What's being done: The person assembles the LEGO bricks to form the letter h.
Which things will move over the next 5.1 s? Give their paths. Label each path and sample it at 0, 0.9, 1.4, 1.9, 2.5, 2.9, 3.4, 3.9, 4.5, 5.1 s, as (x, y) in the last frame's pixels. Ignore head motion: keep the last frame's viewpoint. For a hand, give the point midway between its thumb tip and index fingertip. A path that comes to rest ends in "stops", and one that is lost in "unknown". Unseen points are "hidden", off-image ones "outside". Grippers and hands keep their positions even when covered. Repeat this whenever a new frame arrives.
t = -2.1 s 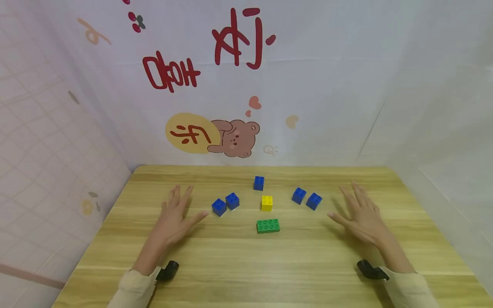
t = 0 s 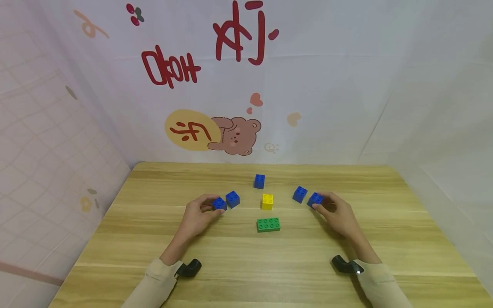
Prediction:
blue square brick: (220, 204) (221, 211) (224, 215) (229, 220) (236, 226) (242, 230) (249, 235) (254, 239) (261, 242) (265, 241)
blue square brick: (315, 200) (313, 206) (311, 210) (308, 214) (303, 221) (299, 225) (293, 230) (287, 236) (283, 235) (278, 229)
left hand: (220, 206) (222, 213) (225, 218) (230, 223) (238, 229) (243, 233) (250, 239) (256, 243) (262, 245) (266, 244)
right hand: (317, 201) (315, 208) (312, 212) (308, 216) (303, 224) (298, 228) (293, 234) (287, 240) (282, 237) (277, 231)

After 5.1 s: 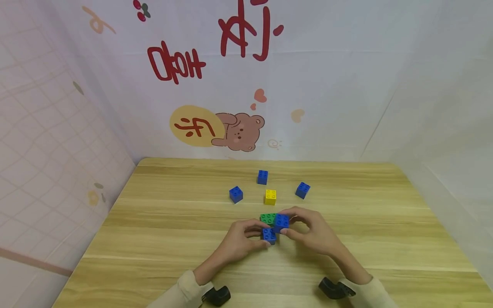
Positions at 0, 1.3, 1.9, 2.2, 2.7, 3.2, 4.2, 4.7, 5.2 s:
blue square brick: (269, 235) (271, 240) (271, 240) (271, 240) (271, 241) (272, 240) (284, 236) stops
blue square brick: (281, 223) (271, 228) (272, 229) (271, 229) (272, 229) (273, 229) (286, 225) stops
left hand: (270, 239) (270, 239) (270, 238) (269, 238) (271, 239) (271, 239) (264, 233) (246, 214) (230, 202)
right hand: (280, 225) (269, 232) (270, 232) (270, 232) (271, 234) (271, 233) (285, 228) (296, 218) (308, 201)

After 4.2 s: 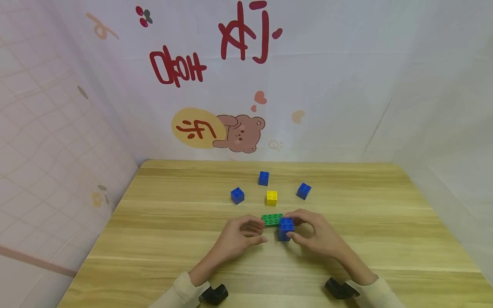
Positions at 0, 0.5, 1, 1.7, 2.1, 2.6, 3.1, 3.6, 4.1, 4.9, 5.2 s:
blue square brick: (237, 196) (237, 196) (237, 196) (237, 196) (238, 194) (238, 195) (239, 199) (240, 204) (241, 209) (245, 217) (246, 220)
blue square brick: (303, 191) (303, 191) (303, 191) (303, 191) (304, 190) (304, 191) (303, 196) (301, 202) (301, 209) (303, 220) (303, 225)
left hand: (265, 234) (247, 214) (231, 202) (234, 197) (237, 196) (237, 196) (239, 201) (240, 206) (242, 212) (246, 221) (247, 224)
right hand: (285, 229) (297, 218) (308, 201) (310, 192) (307, 190) (304, 191) (303, 197) (301, 203) (301, 211) (302, 223) (302, 228)

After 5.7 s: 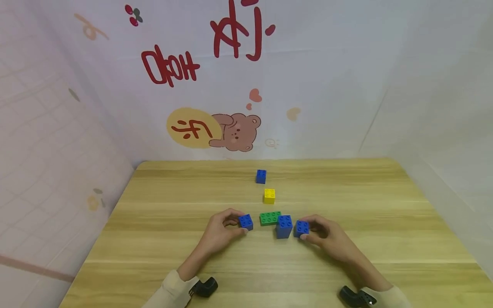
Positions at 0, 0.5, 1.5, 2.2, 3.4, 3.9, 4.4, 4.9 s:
blue square brick: (246, 222) (248, 226) (248, 230) (246, 227) (246, 233) stops
blue square brick: (302, 228) (301, 239) (283, 256) (265, 250) (249, 222) stops
right hand: (301, 232) (300, 242) (283, 259) (263, 252) (246, 221) stops

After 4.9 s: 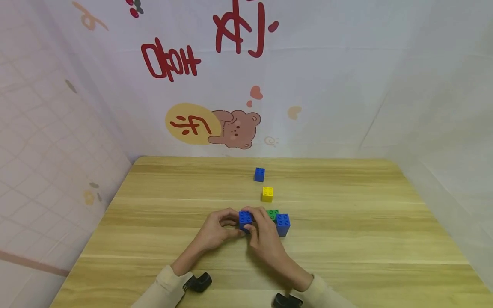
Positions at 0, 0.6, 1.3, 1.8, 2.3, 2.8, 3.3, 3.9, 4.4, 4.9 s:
blue square brick: (243, 230) (243, 227) (247, 229) (248, 229) (254, 231) (261, 231) stops
blue square brick: (245, 219) (245, 218) (245, 218) (248, 219) (254, 221) (260, 222) (263, 221) stops
green rectangular brick: (273, 215) (273, 215) (273, 215) (273, 215) (273, 215) (273, 215) (274, 214) (274, 211) (284, 202) (288, 195)
left hand: (244, 228) (245, 226) (245, 227) (247, 229) (253, 230) (259, 231) stops
right hand: (244, 219) (243, 218) (248, 216) (271, 201) (284, 199) (283, 209) (280, 212) (281, 214) (287, 206) (290, 201)

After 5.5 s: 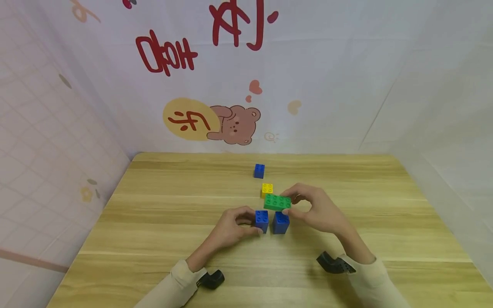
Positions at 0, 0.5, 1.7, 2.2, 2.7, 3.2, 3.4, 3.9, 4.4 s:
green rectangular brick: (277, 203) (273, 209) (269, 215) stops
right hand: (283, 207) (277, 214) (274, 220) stops

